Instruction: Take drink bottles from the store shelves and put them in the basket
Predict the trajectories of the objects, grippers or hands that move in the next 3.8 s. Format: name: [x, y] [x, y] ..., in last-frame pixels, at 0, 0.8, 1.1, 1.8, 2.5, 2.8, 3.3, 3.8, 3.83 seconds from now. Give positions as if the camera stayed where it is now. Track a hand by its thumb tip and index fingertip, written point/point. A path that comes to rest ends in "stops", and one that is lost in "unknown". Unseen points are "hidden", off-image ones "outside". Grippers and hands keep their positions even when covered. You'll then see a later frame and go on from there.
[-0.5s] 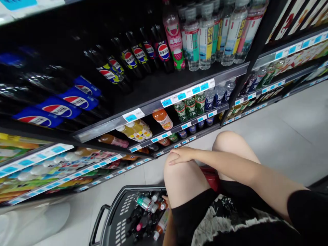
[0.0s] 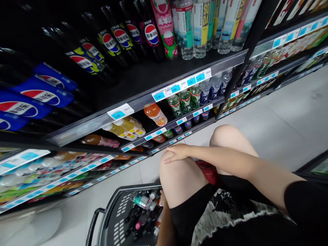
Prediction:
Pepsi bottle with lime-green label: hidden [138, 203] [126, 192] [163, 135] [171, 132] [171, 133] [169, 134] stops
right hand: [164, 165]/[165, 153] [164, 165]/[165, 152] [165, 166]/[157, 143] [178, 147]/[179, 133] [178, 142]/[185, 144] [178, 146]/[182, 145] [184, 155]/[183, 143] [188, 142]/[185, 132] [188, 142]/[185, 132]

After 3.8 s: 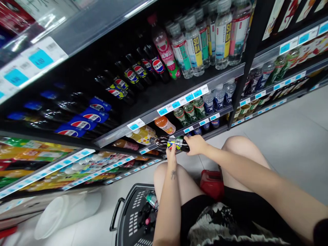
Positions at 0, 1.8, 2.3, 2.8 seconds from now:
Pepsi bottle with lime-green label: [171, 143] [123, 91] [124, 89] [125, 86]
left hand: [173, 144]/[174, 142] [141, 92]/[131, 94] [143, 95]/[130, 96] [144, 97]/[142, 98]
right hand: [187, 152]/[186, 141] [183, 147]/[177, 133] [182, 156]/[177, 147] [181, 156]/[178, 149]

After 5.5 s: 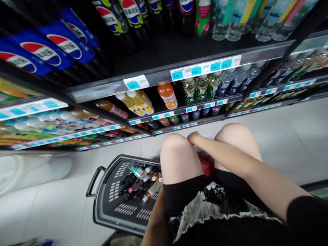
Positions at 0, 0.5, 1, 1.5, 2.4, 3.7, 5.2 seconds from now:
Pepsi bottle with pink label: hidden hidden [139, 173] [175, 114] [174, 112] [179, 100] [190, 2]

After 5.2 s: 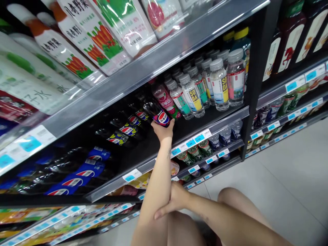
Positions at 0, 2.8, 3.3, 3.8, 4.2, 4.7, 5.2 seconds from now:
left hand: [173, 119]/[159, 119] outside unknown
right hand: [153, 224]/[153, 195] outside outside outside outside outside outside/[158, 234]

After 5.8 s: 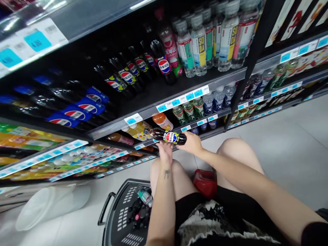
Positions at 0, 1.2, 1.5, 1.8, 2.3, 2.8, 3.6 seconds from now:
Pepsi bottle with lime-green label: [167, 137] [170, 140] [166, 142] [158, 145] [124, 115] [122, 76] [136, 74]
left hand: [156, 140]/[165, 136] [169, 139]/[172, 137] [172, 140]/[171, 140] [171, 141]/[164, 139] [151, 104]/[137, 102] [146, 78]/[131, 76] [152, 83]/[144, 83]
right hand: [177, 145]/[181, 135] [179, 154]/[184, 144] [181, 151]/[183, 140] [179, 149]/[177, 132] [181, 159]/[180, 150] [182, 156]/[179, 149] [184, 154]/[181, 147]

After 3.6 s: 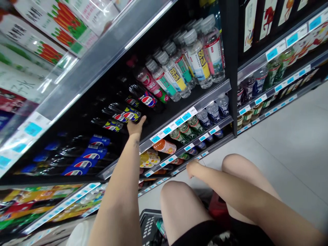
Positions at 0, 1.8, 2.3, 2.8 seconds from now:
left hand: [144, 118]/[137, 119] [127, 131]/[119, 132] [127, 133]/[118, 133] outside/[191, 232]
right hand: [191, 181]/[188, 172] [186, 185]/[183, 177] [181, 187]/[178, 181] [184, 188]/[181, 183]

